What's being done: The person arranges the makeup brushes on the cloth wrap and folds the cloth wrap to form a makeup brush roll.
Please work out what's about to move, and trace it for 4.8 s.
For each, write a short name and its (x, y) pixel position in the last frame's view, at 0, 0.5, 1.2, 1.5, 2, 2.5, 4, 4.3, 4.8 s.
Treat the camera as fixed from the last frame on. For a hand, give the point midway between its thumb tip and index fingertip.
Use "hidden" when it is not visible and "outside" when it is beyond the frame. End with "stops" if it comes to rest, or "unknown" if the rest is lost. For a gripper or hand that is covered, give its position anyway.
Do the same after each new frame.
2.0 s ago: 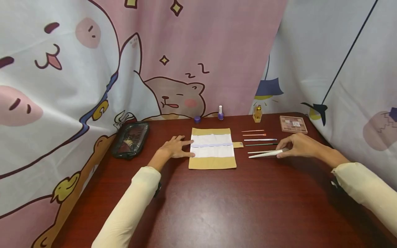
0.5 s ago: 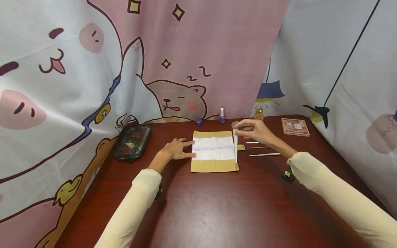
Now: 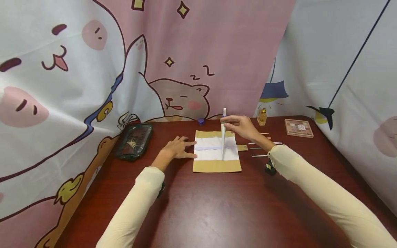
large pale-handled powder brush: (223, 140) (212, 134) (202, 132) (200, 133) (200, 138) (200, 147) stops
right hand: (227, 122) (216, 119) (206, 119) (204, 121) (204, 127) (204, 137) (220, 141) (233, 141) (254, 141)

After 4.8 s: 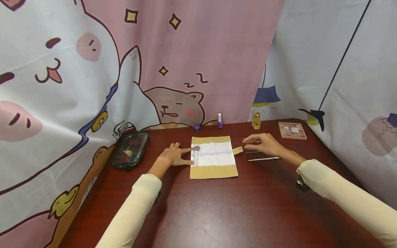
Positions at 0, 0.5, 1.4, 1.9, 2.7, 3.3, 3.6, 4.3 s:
slim pale-handled makeup brush: (266, 158) (266, 158) (268, 157) (267, 157) (261, 148) (246, 145) (236, 144) (216, 138)
right hand: (249, 145) (265, 149) (287, 160) (285, 153) (267, 128) (247, 128) (239, 127) (221, 122)

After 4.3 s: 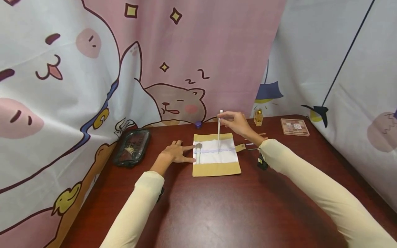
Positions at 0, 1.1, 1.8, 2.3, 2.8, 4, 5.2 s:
slim pale-handled makeup brush: (219, 134) (205, 137) (205, 149) (205, 153) stops
right hand: (223, 119) (209, 124) (209, 139) (210, 146) (211, 144) (239, 139) (278, 141)

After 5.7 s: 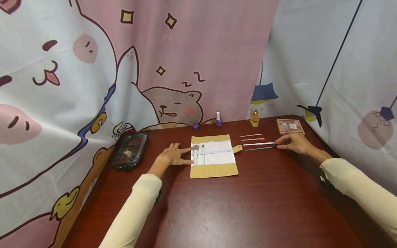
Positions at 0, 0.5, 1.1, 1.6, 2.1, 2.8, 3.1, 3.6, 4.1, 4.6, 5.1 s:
thin dark green makeup brush: (261, 148) (261, 148) (260, 147) (256, 140) (246, 138) (223, 136) (215, 133) (211, 135) (211, 140) (210, 149) (211, 153)
right hand: (281, 146) (281, 147) (280, 140) (269, 125) (252, 121) (228, 120) (220, 118) (215, 121) (214, 127) (214, 136) (214, 144)

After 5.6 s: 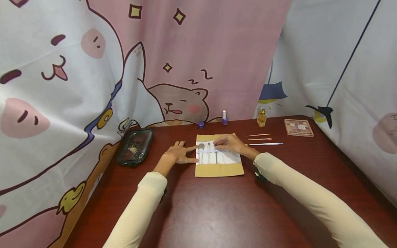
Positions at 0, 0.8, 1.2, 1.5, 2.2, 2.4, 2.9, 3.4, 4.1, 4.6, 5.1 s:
thin lavender-white makeup brush: (266, 144) (266, 144) (266, 144) (266, 144) (266, 144) (266, 144) (266, 144) (266, 144) (269, 146) (273, 140) (275, 137)
right hand: (220, 146) (225, 142) (233, 138) (241, 137) (258, 136) (263, 136) (276, 138) (281, 142) (281, 143) (283, 135) (279, 123)

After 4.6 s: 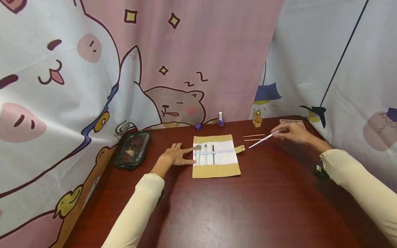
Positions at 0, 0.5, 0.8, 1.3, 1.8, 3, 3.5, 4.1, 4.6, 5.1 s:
thin lavender-white makeup brush: (264, 139) (265, 136) (259, 134) (240, 134) (229, 135) (216, 139) (217, 148) (217, 152) stops
right hand: (278, 135) (273, 123) (266, 118) (247, 119) (235, 121) (223, 128) (222, 137) (223, 142) (223, 145) (224, 147)

